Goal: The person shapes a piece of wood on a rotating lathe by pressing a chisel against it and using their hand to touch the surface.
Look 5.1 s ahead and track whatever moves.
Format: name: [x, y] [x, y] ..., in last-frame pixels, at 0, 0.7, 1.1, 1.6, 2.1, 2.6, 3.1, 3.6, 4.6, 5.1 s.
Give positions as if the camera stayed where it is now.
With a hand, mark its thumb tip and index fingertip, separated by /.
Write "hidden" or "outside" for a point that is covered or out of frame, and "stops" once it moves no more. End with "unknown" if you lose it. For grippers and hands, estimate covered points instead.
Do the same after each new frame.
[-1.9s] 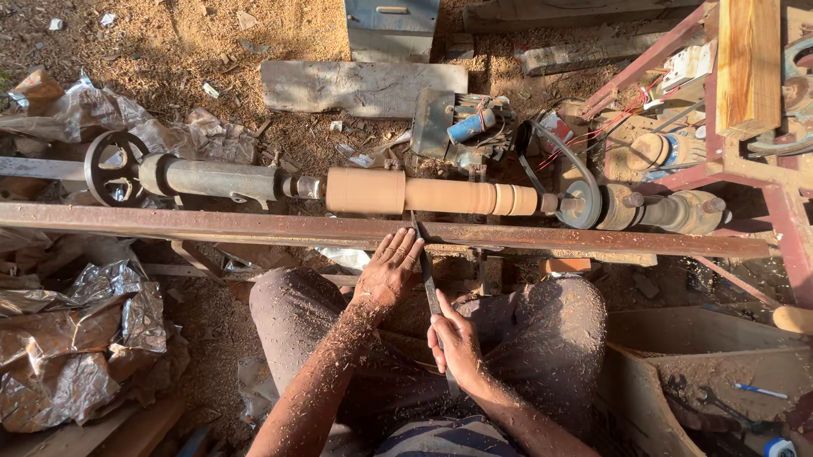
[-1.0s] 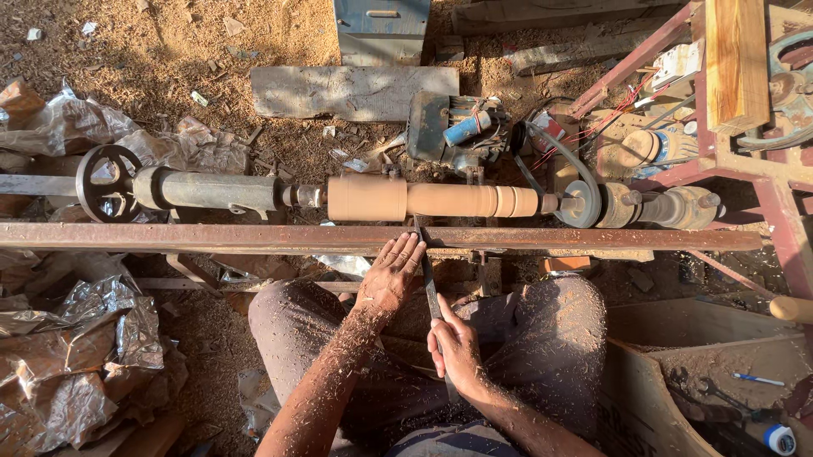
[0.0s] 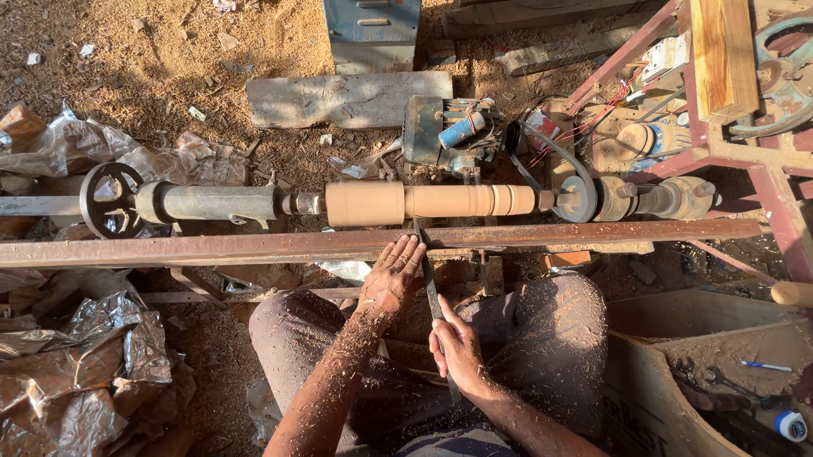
long flat metal chisel: [433, 301] [442, 302] [437, 301] [438, 302] [435, 302] [438, 298] [436, 300] [438, 298] stops
right hand: [437, 325]/[441, 297] [446, 321]/[446, 294] [442, 323]/[444, 295] [441, 325]/[443, 296] [437, 326]/[441, 298] [442, 322]/[445, 294] [438, 324]/[441, 295] [441, 322]/[444, 294] [454, 316]/[453, 288] [448, 318]/[450, 291]

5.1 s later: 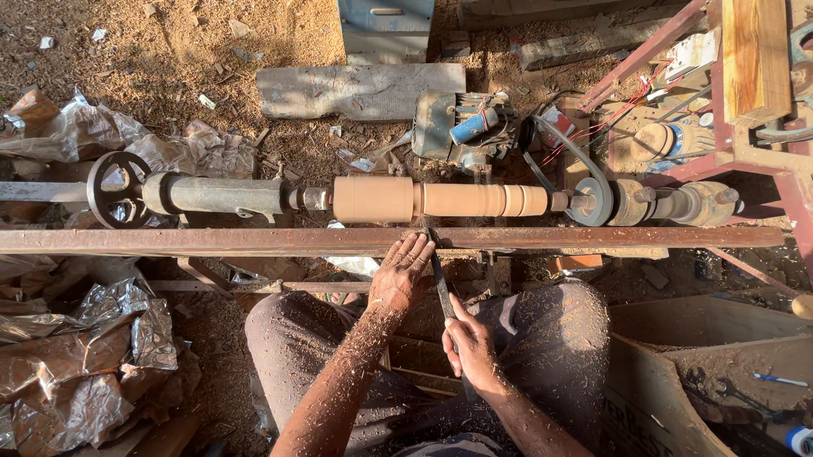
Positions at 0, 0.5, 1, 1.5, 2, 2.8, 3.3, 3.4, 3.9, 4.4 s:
left hand: [430, 274]/[432, 240] [420, 274]/[431, 240] [421, 275]/[432, 245] [413, 278]/[431, 245] [416, 276]/[429, 241] [434, 275]/[434, 245] [434, 280]/[432, 244] [432, 279]/[432, 243] [421, 274]/[431, 239] [422, 272]/[428, 239]

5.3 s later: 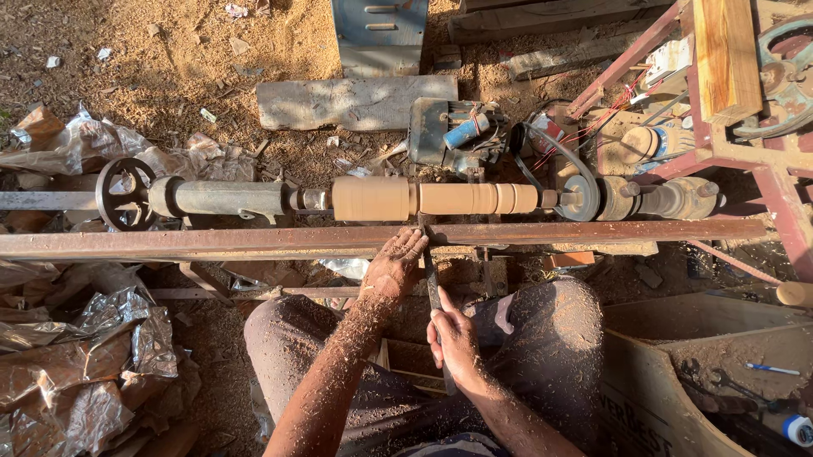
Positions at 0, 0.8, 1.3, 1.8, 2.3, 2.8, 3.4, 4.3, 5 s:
long flat metal chisel: [434, 297] [436, 297] [435, 293] [435, 293] [435, 296] [439, 296] [452, 293] [420, 301] [423, 298]
left hand: [414, 266]/[425, 233] [419, 269]/[424, 235] [422, 265]/[424, 232] [410, 265]/[423, 230] [410, 259]/[425, 230] [418, 264]/[423, 232] [431, 265]/[423, 234] [410, 272]/[421, 235] [413, 266]/[421, 233]
right hand: [435, 314]/[441, 287] [436, 315]/[441, 288] [437, 310]/[442, 284] [436, 309]/[442, 282] [436, 308]/[444, 281] [440, 311]/[444, 283] [457, 309]/[455, 282] [417, 320]/[428, 294] [420, 318]/[431, 291]

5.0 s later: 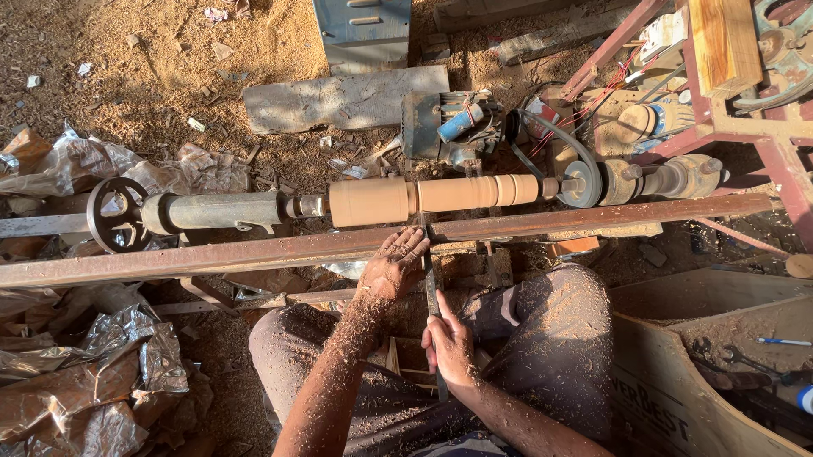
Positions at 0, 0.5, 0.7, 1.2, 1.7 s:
long flat metal chisel: [433, 302] [440, 303] [448, 302] [479, 298] [502, 293]
left hand: [421, 271]/[427, 236] [425, 271]/[427, 237] [431, 270]/[430, 238] [505, 422]/[524, 411] [483, 282]/[480, 239]
right hand: [432, 322]/[440, 293] [440, 320]/[445, 290] [451, 318]/[454, 289] [490, 329]/[487, 298] [510, 317]/[509, 290]

